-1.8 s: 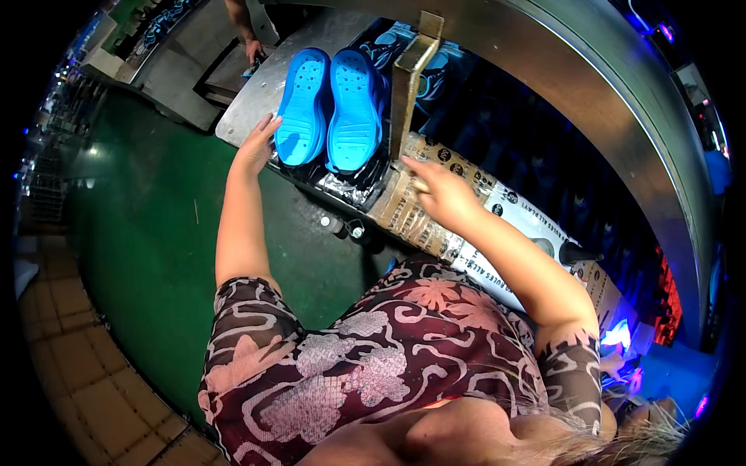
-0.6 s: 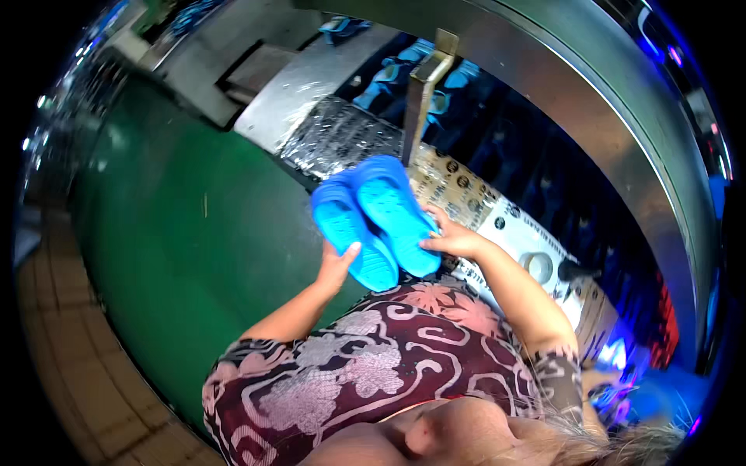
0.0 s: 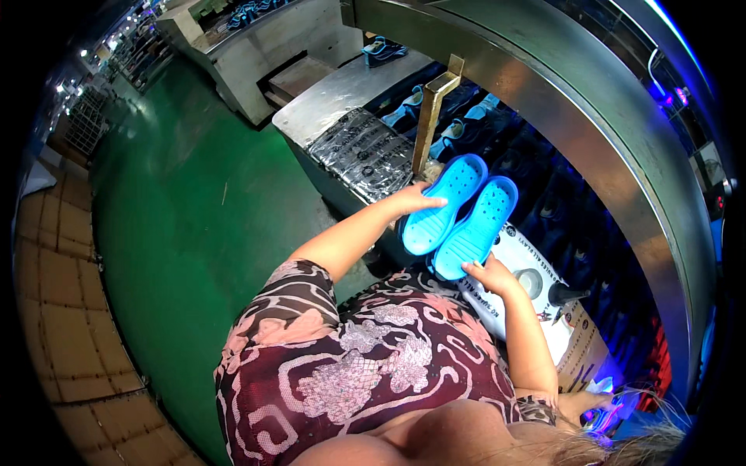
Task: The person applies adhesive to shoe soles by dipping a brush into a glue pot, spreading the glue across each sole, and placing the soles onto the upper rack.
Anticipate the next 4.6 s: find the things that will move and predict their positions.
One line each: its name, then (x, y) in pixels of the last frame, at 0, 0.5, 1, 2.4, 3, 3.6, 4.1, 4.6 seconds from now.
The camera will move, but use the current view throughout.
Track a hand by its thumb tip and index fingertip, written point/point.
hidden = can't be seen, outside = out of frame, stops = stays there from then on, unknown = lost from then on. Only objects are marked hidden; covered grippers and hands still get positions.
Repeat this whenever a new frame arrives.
wooden-handled glue brush: hidden hidden (551, 310) (545, 321) (530, 326) (533, 322) stops
stack of blue shoe soles: (444, 205) (443, 182) (445, 176) (501, 229) stops
stack of blue shoe soles: (477, 231) (468, 214) (495, 238) stops
blue shoe sole: (477, 228) (468, 213) (456, 211) (509, 213) (520, 225) (517, 222) (511, 211) (506, 207)
blue shoe sole: (444, 204) (443, 181) (444, 175) (501, 229) stops
left hand: (447, 205)/(436, 191) (420, 204)/(413, 177) (426, 217)/(429, 195) (494, 268)/(496, 237) (495, 273)/(506, 237) (496, 270)/(510, 237) (501, 270)/(510, 236) (504, 268)/(510, 235)
right hand: (462, 267)/(479, 252) (463, 255)/(482, 238) (584, 311)/(565, 292) (563, 321)/(547, 317) (528, 315)/(526, 317) (529, 309)/(529, 312) stops

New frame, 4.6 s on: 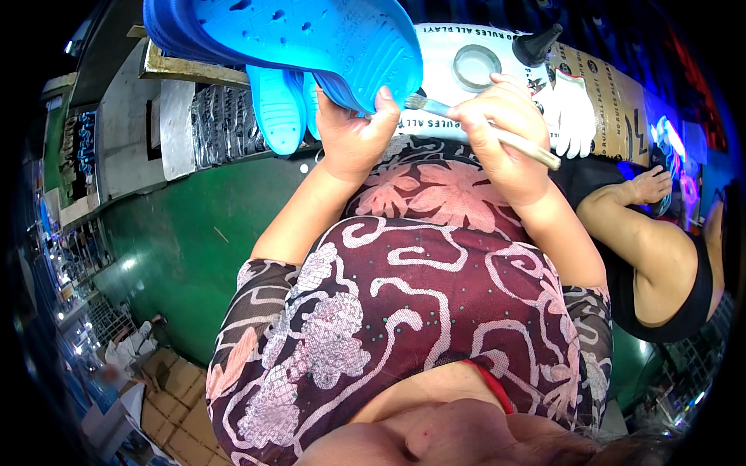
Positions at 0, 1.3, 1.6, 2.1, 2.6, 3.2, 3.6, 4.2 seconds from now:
wooden-handled glue brush: (480, 126) (561, 129) (559, 135) (556, 145) (514, 107) (477, 57) (493, 53) (491, 88)
blue shoe sole: (309, 41) outside (649, 68) hidden hidden hidden hidden hidden
blue shoe sole: (276, 103) (276, 103) (276, 103) (276, 103) (276, 103) (208, 61) (176, 43) (305, 13)
left hand: (390, 92)/(349, 58) (359, 87)/(322, 19) (601, 112)/(602, 54) outside (239, 129)/(235, 123) (221, 130)/(217, 125) (228, 133)/(243, 113) (350, 81)/(335, 55)
right hand: (467, 113)/(464, 119) (549, 117)/(538, 120) (575, 143)/(559, 145) (560, 127)/(539, 133) (506, 88)/(491, 96) (460, 51)/(464, 53) (477, 41)/(477, 49) (492, 65)/(471, 76)

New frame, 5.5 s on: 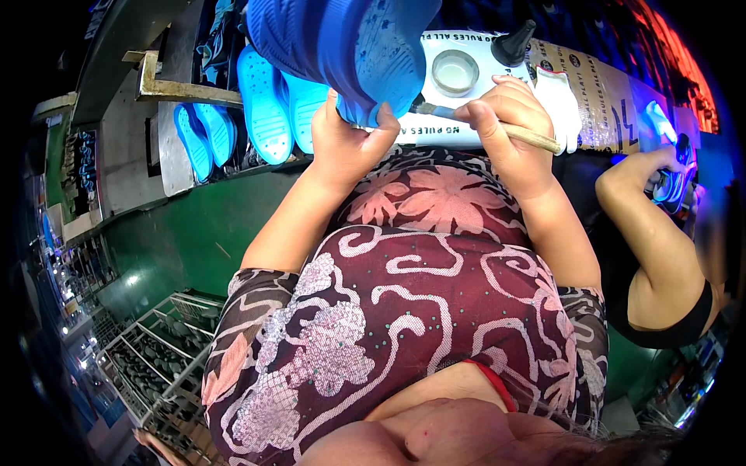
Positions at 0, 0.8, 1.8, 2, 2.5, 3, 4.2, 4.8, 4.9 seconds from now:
wooden-handled glue brush: (487, 123) (505, 125) (539, 141) (518, 135) (518, 120) (508, 121) (461, 125) (453, 132) (456, 136)
blue shoe sole: (307, 111) (307, 111) (307, 111) (307, 111) (307, 111) (290, 98) (331, 44) (296, 59) (286, 70)
left hand: (386, 109)/(371, 79) (393, 104)/(370, 69) outside (308, 42)/(298, 21) (281, 115)/(263, 98) (277, 125)/(285, 115) (362, 106)/(336, 68) (364, 108)/(344, 76) (364, 107)/(347, 75)
right hand: (465, 108)/(472, 119) (481, 103)/(488, 116) (537, 121)/(522, 130) (516, 118)/(500, 128) (524, 98)/(507, 112) (511, 96)/(494, 111) (441, 106)/(448, 118) (428, 121)/(441, 127) (430, 123)/(442, 132)

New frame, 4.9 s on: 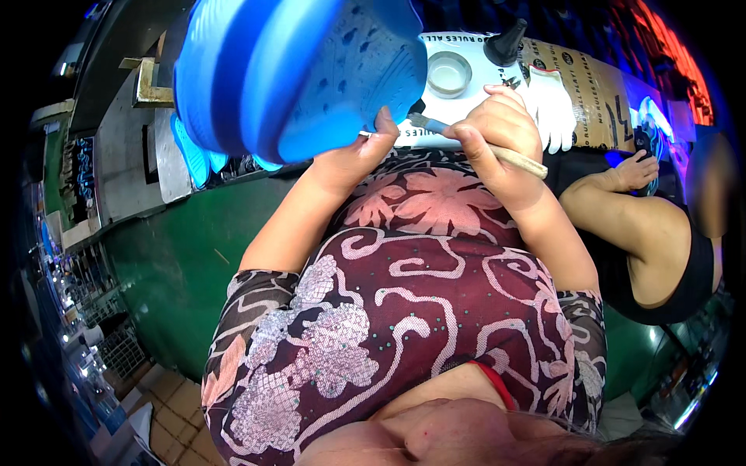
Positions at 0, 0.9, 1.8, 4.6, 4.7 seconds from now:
wooden-handled glue brush: (478, 143) (540, 143) (562, 150) (461, 87) (469, 82)
blue shoe sole: (309, 72) (387, 23) hidden hidden hidden
left hand: (385, 112)/(371, 80) (383, 109)/(387, 45) (498, 150)/(508, 157) (381, 109)/(379, 84) (356, 105)/(350, 77)
right hand: (454, 130)/(464, 139) (533, 121)/(522, 135) (562, 150)/(543, 95) (486, 94)/(464, 72) (495, 89)/(472, 71)

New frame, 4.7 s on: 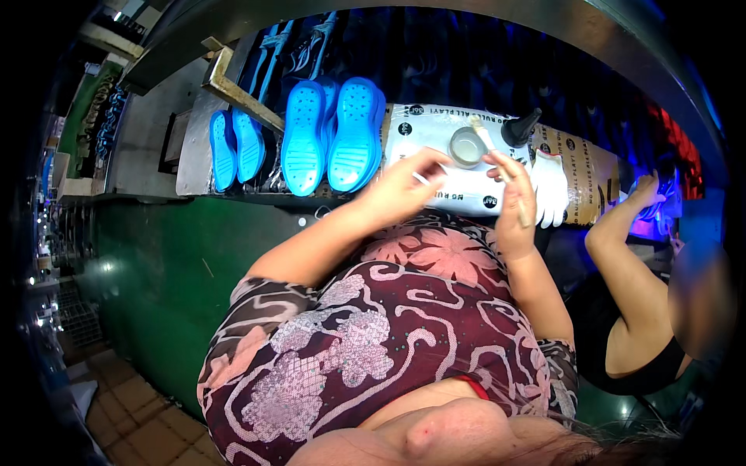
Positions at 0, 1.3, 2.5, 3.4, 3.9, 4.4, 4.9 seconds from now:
wooden-handled glue brush: (500, 168) (513, 153) (490, 185) (485, 200) (492, 202) (535, 218) (529, 214)
blue shoe sole: (304, 136) (311, 122) (408, 108) (406, 113) (425, 115) (539, 130) hidden
left hand: (405, 165)/(406, 141) (321, 159)/(317, 147) (414, 166)/(409, 138) (415, 162)/(421, 144) (416, 167)/(418, 138) (460, 188)/(479, 136) unknown
right hand: (518, 177)/(503, 160) (508, 141)/(500, 146) (478, 169)/(478, 178) (467, 186)/(473, 194) (475, 187)/(481, 194) (527, 197)/(521, 208) (535, 199)/(520, 203)

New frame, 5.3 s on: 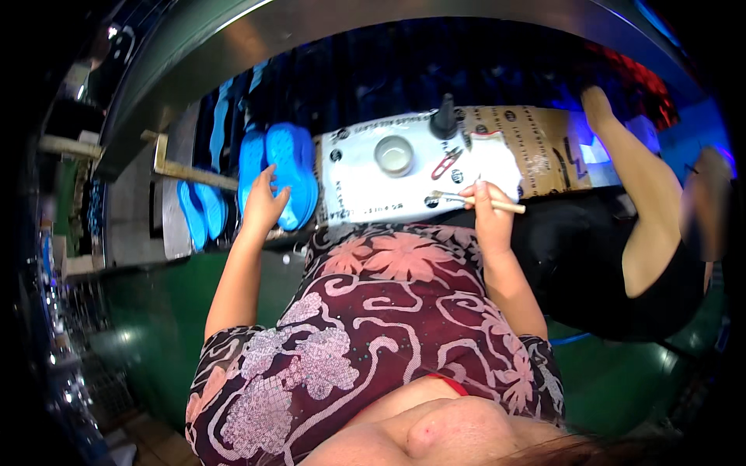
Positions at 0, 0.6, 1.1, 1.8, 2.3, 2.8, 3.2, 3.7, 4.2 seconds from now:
wooden-handled glue brush: (478, 202) (464, 197) (427, 198) (404, 209) (407, 210) (408, 210) (421, 208) (477, 208) (500, 218)
blue shoe sole: (288, 177) (283, 180) (286, 156) (305, 155) (295, 157) (277, 172) (277, 154) (345, 123) hidden
left hand: (288, 188)/(276, 166) (279, 203)/(280, 199) (333, 192)/(317, 164) (343, 197)/(325, 167) (344, 194)/(325, 169) (342, 195)/(337, 176) (336, 191)/(317, 167) (337, 201)/(346, 146) unknown
right hand: (477, 183)/(463, 196) (460, 178)/(449, 191) (417, 180)/(413, 193) (386, 194)/(393, 203) (386, 203)/(395, 205) (392, 199)/(394, 208) (407, 191)/(408, 203) (473, 190)/(460, 203) (505, 200)/(486, 210)

